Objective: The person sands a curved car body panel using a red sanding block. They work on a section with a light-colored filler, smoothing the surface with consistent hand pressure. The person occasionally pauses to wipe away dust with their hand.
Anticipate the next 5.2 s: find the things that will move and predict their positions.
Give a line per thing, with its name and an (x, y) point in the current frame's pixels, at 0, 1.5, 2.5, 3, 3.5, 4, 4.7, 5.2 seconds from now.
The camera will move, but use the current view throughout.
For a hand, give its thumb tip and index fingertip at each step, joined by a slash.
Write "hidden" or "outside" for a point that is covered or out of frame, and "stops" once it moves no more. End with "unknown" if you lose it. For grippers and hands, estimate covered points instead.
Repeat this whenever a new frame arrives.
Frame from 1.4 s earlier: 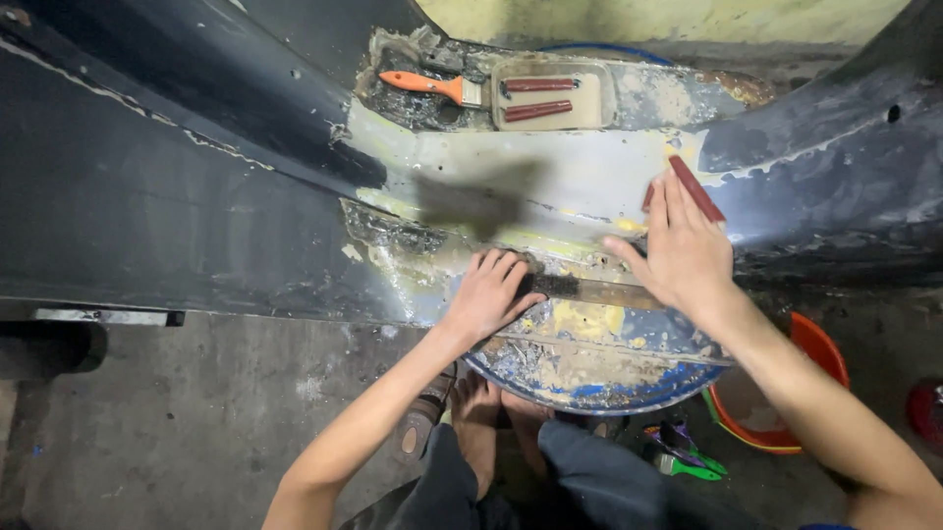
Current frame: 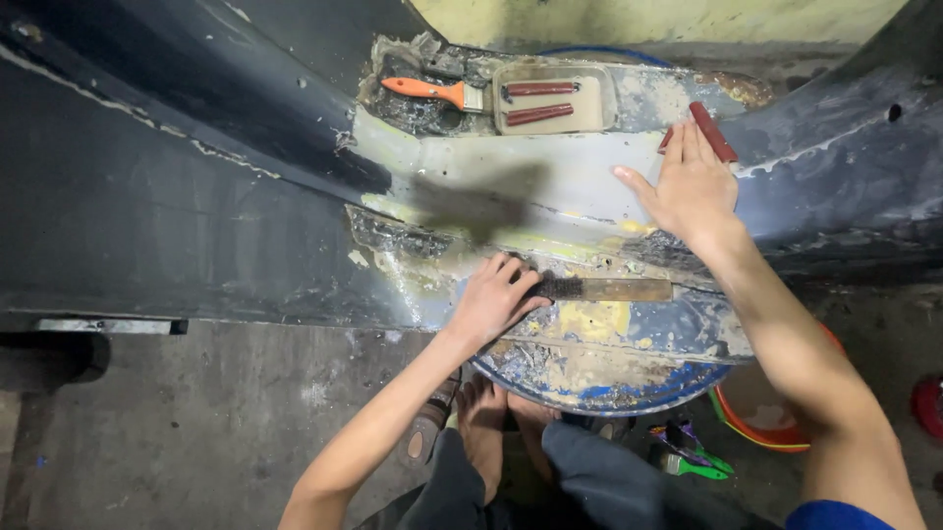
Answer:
red sanding block: (700, 138) (694, 205) (703, 205) (701, 187) (684, 191) (691, 202) (683, 156) (663, 173)
left hand: (549, 302)/(536, 284) (547, 299)/(543, 279) (551, 290)/(548, 271) (556, 288)/(551, 266) (546, 296)/(543, 274) (548, 298)/(543, 276) (544, 299)/(535, 271) (543, 299)/(535, 270)
right hand: (619, 172)/(678, 131) (654, 234)/(678, 199) (676, 222)/(683, 228) (677, 213)/(683, 199) (662, 202)/(676, 161) (661, 212)/(697, 174) (656, 167)/(687, 140) (647, 180)/(671, 151)

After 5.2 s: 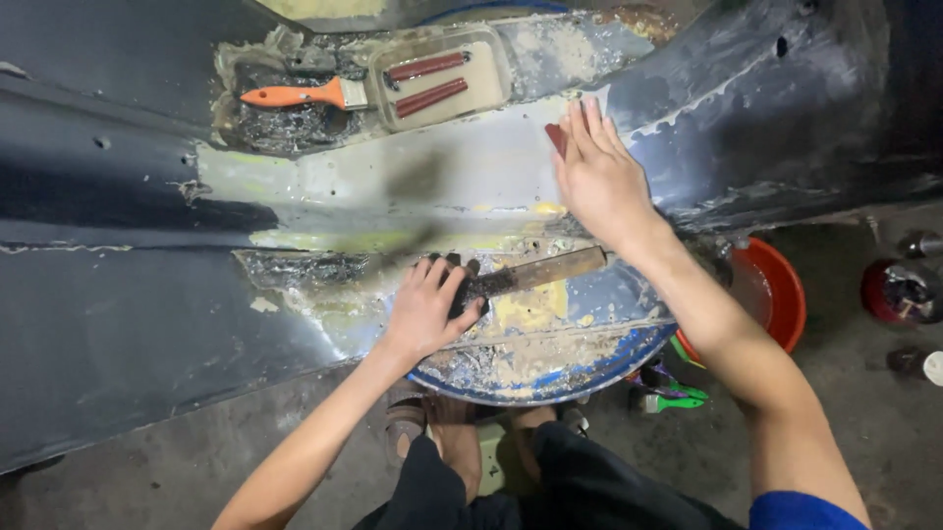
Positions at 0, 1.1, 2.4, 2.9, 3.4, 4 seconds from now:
red sanding block: (573, 135) hidden (546, 105) (609, 179) (634, 181) (615, 191)
left hand: (476, 297)/(462, 268) (482, 298)/(467, 274) (454, 138)/(430, 120) (461, 140)/(446, 115) stops
right hand: (556, 148)/(578, 108) (578, 212)/(638, 145) (501, 128)/(535, 75) (580, 203)/(602, 156) (588, 223)/(618, 177) (619, 209)/(601, 176)

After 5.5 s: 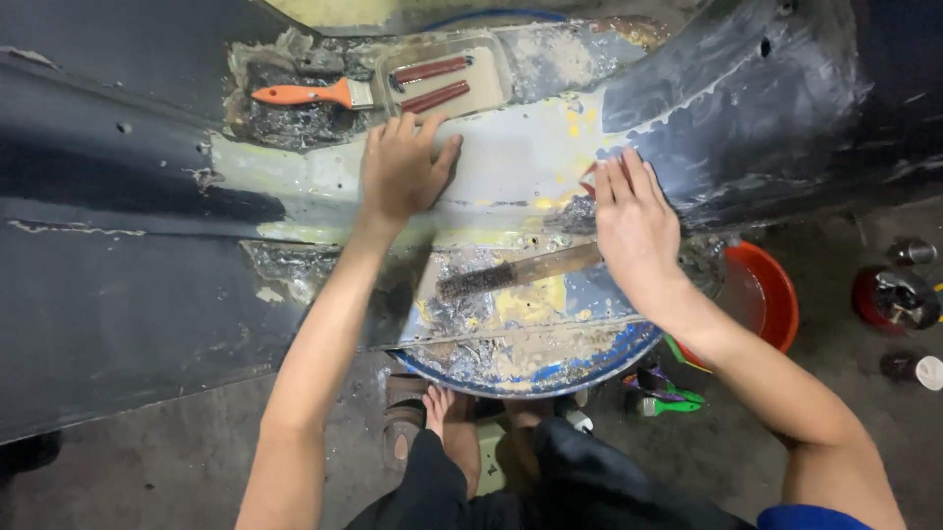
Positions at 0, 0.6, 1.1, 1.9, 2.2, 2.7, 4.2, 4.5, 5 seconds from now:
red sanding block: (606, 180) (605, 176) (611, 159) (602, 195) (600, 150) (611, 149) hidden hidden hidden
left hand: (461, 139)/(443, 118) (462, 142)/(444, 120) (461, 143)/(443, 119) (459, 143)/(441, 120) (457, 138)/(441, 115) (456, 140)/(442, 116) (627, 177)/(646, 126) (635, 174)/(649, 120) (615, 180)/(628, 140)
right hand: (603, 185)/(597, 162) (602, 181)/(601, 151) (601, 172)/(599, 148) (600, 213)/(600, 176) (599, 174)/(594, 138) (579, 207)/(603, 143) (639, 239)/(633, 189) (640, 238)/(632, 191) (624, 244)/(630, 187)

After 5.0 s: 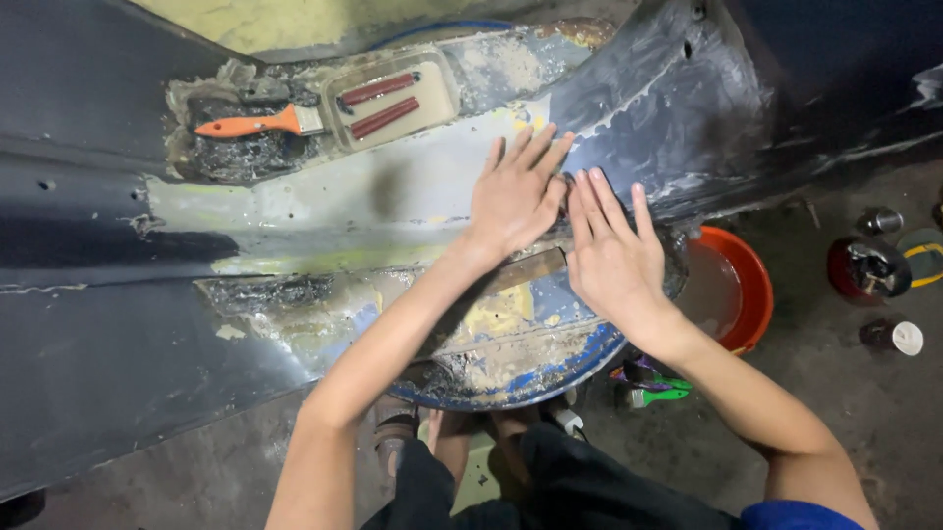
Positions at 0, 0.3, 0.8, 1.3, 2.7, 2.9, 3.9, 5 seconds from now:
red sanding block: hidden (555, 177) (548, 164) (552, 181) (558, 175) (557, 180) (557, 177) (550, 113)
left hand: (557, 183)/(567, 141) (557, 185)/(559, 162) (538, 172)/(529, 160) (556, 198)/(551, 157) (584, 258)/(557, 141) (585, 257)/(557, 146) (610, 257)/(556, 142) (619, 172)/(552, 80)
right hand: (573, 246)/(571, 189) (572, 207)/(561, 172) (556, 220)/(545, 197) (621, 228)/(622, 209) (694, 152)/(717, 136) (690, 156)/(714, 135) (682, 161)/(713, 134) (693, 153)/(708, 135)

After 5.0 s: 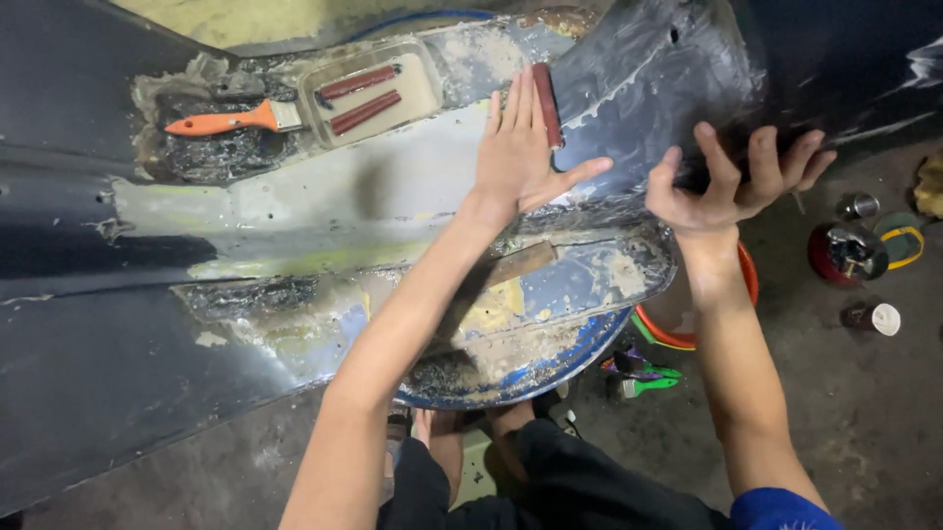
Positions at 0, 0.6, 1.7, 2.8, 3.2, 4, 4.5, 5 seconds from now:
red sanding block: (538, 106) (544, 105) (565, 198) (541, 114) (539, 129) (547, 152) (549, 187) (544, 185)
left hand: (610, 166)/(540, 72) (612, 169)/(543, 73) (625, 277)/(559, 164) (608, 181)/(544, 87) (601, 187)/(540, 93) (609, 220)/(550, 117) (609, 251)/(556, 137) (601, 254)/(546, 146)

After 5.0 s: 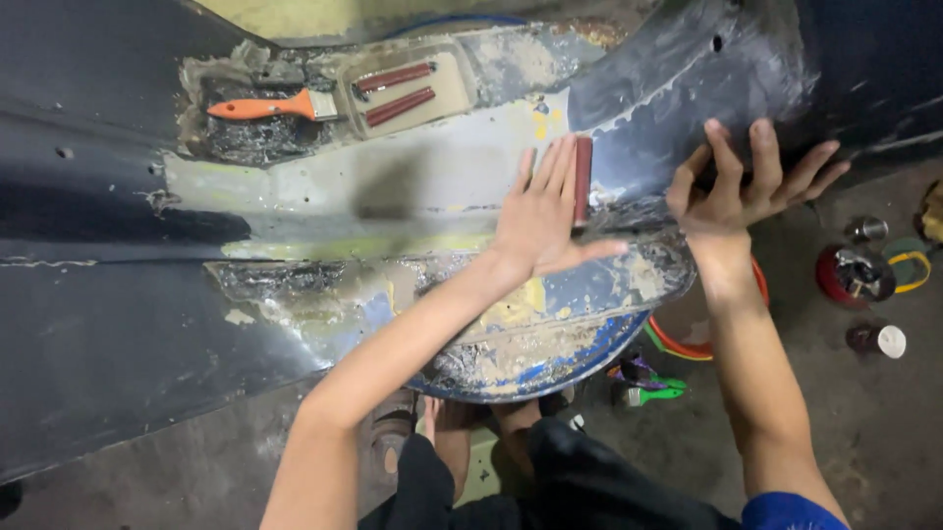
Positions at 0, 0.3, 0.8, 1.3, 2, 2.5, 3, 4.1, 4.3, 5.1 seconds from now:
red sanding block: (572, 180) (573, 155) (572, 176) (568, 154) (562, 109) (554, 92) (562, 97) (560, 153) (564, 126) (565, 121)
left hand: (625, 248)/(574, 141) (631, 232)/(574, 129) (632, 247)/(573, 135) (627, 213)/(570, 114) (618, 157)/(562, 85) (615, 126)/(549, 67) (620, 148)/(557, 74) (571, 219)/(559, 131) (575, 161)/(569, 107) (575, 154)/(567, 99)

